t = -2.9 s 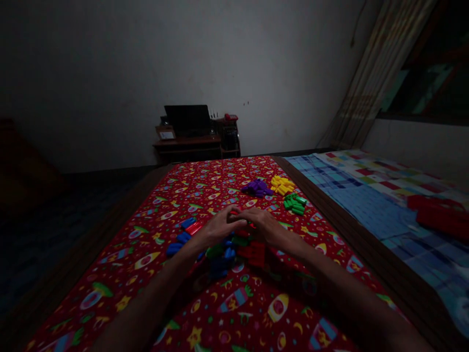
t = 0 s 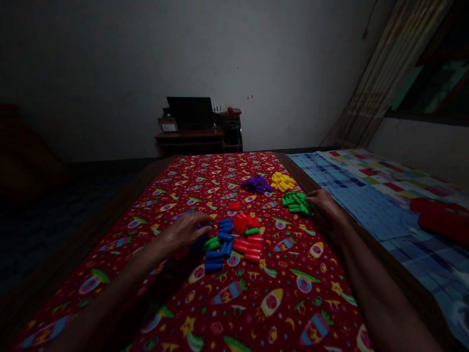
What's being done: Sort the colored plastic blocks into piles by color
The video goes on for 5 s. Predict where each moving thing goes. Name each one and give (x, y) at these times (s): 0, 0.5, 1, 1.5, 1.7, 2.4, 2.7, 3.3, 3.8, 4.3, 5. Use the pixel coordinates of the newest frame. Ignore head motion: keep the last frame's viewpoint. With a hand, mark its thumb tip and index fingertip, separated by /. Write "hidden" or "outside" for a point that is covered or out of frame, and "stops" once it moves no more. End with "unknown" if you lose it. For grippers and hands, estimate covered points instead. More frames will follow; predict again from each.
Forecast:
small green plastic block: (252, 232) (252, 232) (260, 210) hidden hidden hidden hidden hidden hidden hidden hidden
green plastic block: (212, 243) (214, 242) (210, 229) (222, 225) (234, 232) (306, 208) hidden hidden hidden hidden hidden
small red plastic block: (234, 206) (234, 206) (234, 206) (234, 206) (234, 206) (234, 206) (234, 206) (211, 218) hidden hidden hidden
red plastic block: (240, 223) (240, 223) (240, 223) (240, 223) (240, 223) (240, 223) (240, 223) (210, 235) (207, 234) (203, 227) (206, 222)
red plastic block: (253, 222) (253, 222) (253, 222) (253, 222) (253, 222) (253, 222) (253, 222) hidden hidden hidden (264, 202)
wide red plastic block: (254, 249) (254, 249) (254, 249) (254, 249) (254, 249) (254, 249) (254, 249) (254, 249) (240, 248) (224, 247) (225, 254)
red plastic block: (240, 245) (240, 245) (240, 245) (240, 245) (240, 245) (240, 245) (240, 245) (240, 245) (222, 255) (213, 249) (208, 252)
red plastic block: (192, 222) (192, 222) (192, 222) (192, 222) (192, 222) (192, 222) (199, 224) (194, 229) (191, 233) (191, 237) (191, 244)
red plastic block: hidden hidden hidden hidden (179, 248) (179, 248) (183, 252) (180, 260) (179, 262) stops
blue plastic block: (214, 261) (214, 261) (214, 261) (214, 261) (214, 261) (214, 261) (214, 261) (214, 261) (211, 271) (207, 271) (207, 271)
left hand: (213, 228)/(216, 226) (212, 248)/(216, 241) (211, 233)/(206, 238) (220, 231)/(219, 231) (231, 238)/(230, 238) (175, 213)/(180, 207) (192, 215)/(196, 209) (188, 214)/(196, 206) (194, 217)/(202, 209) (190, 215)/(200, 208) (196, 220)/(204, 217)
right hand: (306, 198)/(304, 198) (280, 198)/(277, 201) (268, 213)/(272, 218) (294, 191)/(295, 197) (250, 222)/(246, 224) (307, 204)/(313, 208) (273, 195)/(271, 200) (212, 210)/(204, 209) (221, 268)/(216, 231) (215, 223)/(214, 214) (264, 200)/(262, 200)

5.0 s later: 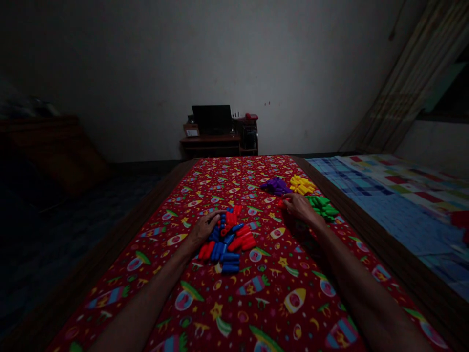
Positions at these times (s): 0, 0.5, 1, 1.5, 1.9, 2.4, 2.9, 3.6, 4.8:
right hand: (284, 201)/(281, 201) (238, 246)/(232, 231) (235, 248)/(228, 233) (254, 226)/(250, 222) (254, 219)/(247, 215) (275, 206)/(273, 206) (241, 215)/(232, 210) (241, 217)/(231, 206) (228, 240)/(231, 232)

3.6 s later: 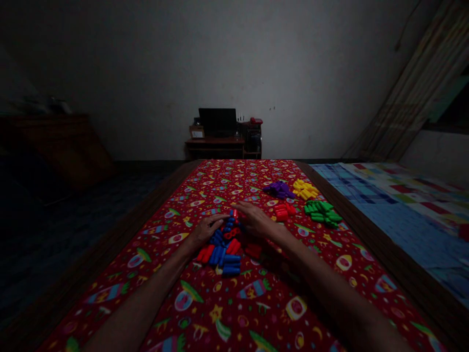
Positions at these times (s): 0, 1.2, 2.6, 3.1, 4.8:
red plastic block: (232, 234) (232, 234) (219, 221) (246, 221) hidden
red plastic block: (205, 254) (205, 254) (205, 254) hidden (204, 236)
left hand: (225, 220)/(230, 219) (224, 219)/(228, 220) (220, 217)/(217, 203) (240, 223)/(238, 208) (210, 239)/(209, 234)
right hand: (244, 218)/(234, 207) (230, 241)/(233, 233) (304, 215)/(299, 215) (248, 224)/(241, 213) (260, 237)/(255, 231)

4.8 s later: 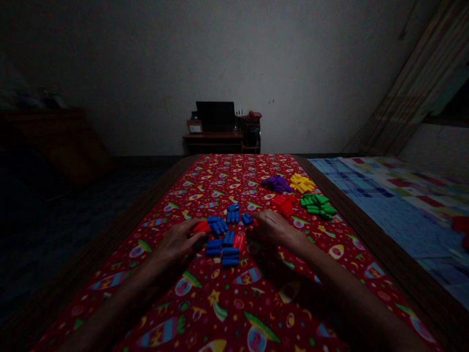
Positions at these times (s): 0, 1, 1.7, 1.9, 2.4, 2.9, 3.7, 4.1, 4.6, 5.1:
red plastic block: (202, 228) (257, 206) (292, 202) hidden hidden hidden hidden hidden hidden hidden
left hand: (207, 230)/(206, 226) (260, 207)/(253, 204) (238, 198)/(242, 200) (234, 198)/(239, 199) (236, 211)/(242, 208) (231, 216)/(234, 209) (218, 202)/(219, 201) stops
right hand: (256, 228)/(251, 223) (256, 210)/(251, 205) (304, 207)/(299, 204) (302, 208)/(298, 209) (260, 213)/(258, 213) (238, 247)/(235, 242) (289, 194)/(289, 195) (296, 180)/(295, 184) (289, 189)/(291, 187) (284, 188)/(287, 187)

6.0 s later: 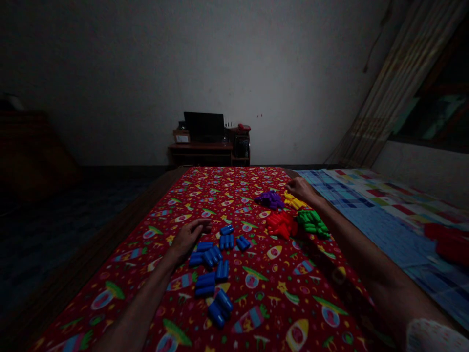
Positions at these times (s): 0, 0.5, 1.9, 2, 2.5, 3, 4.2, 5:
small blue plastic block: (243, 242) (243, 242) (286, 260) (308, 254) (317, 257) hidden hidden hidden
blue plastic block: (226, 242) (226, 242) (226, 242) (226, 242) (226, 242) (226, 242) (304, 254) hidden
small blue plastic block: (226, 231) (226, 231) (226, 231) (226, 231) (226, 231) (226, 231) (226, 231) (288, 230)
blue plastic block: (222, 270) (222, 270) (222, 270) (222, 270) (222, 270) (222, 270) (222, 270) (231, 262)
left hand: (207, 226)/(209, 223) (221, 262)/(220, 231) (193, 228)/(207, 228) (193, 227)/(207, 230) (196, 229)/(208, 229) (198, 229)/(208, 229) (200, 230)/(208, 230) (229, 245)/(226, 234)
right hand: (287, 186)/(288, 193) (254, 274)/(248, 240) (280, 262)/(272, 252) (300, 256)/(294, 247) (219, 297)/(213, 274) (293, 259)/(289, 260) (315, 268)/(309, 267) (294, 242)/(287, 233)

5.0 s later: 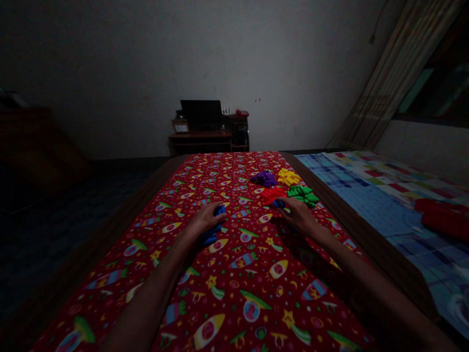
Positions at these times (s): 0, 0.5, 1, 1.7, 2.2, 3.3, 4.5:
small blue plastic block: (278, 203) (296, 215) hidden hidden hidden hidden hidden
blue plastic block: (221, 210) (247, 214) hidden hidden hidden hidden hidden
blue plastic block: (211, 214) (211, 214) (216, 225) (250, 223) (306, 227) hidden hidden
blue plastic block: hidden hidden hidden hidden (224, 226) (277, 225) (286, 224)
left hand: (226, 214)/(223, 207) (251, 217)/(249, 203) (224, 206)/(223, 200) (251, 222)/(251, 210) (224, 229)/(225, 222) (249, 226)/(251, 224) unknown
right hand: (280, 209)/(275, 203) (287, 215)/(283, 211) (305, 221)/(302, 215) (252, 234)/(246, 221) (308, 223)/(301, 219) (278, 231)/(274, 230) (293, 231)/(286, 224)

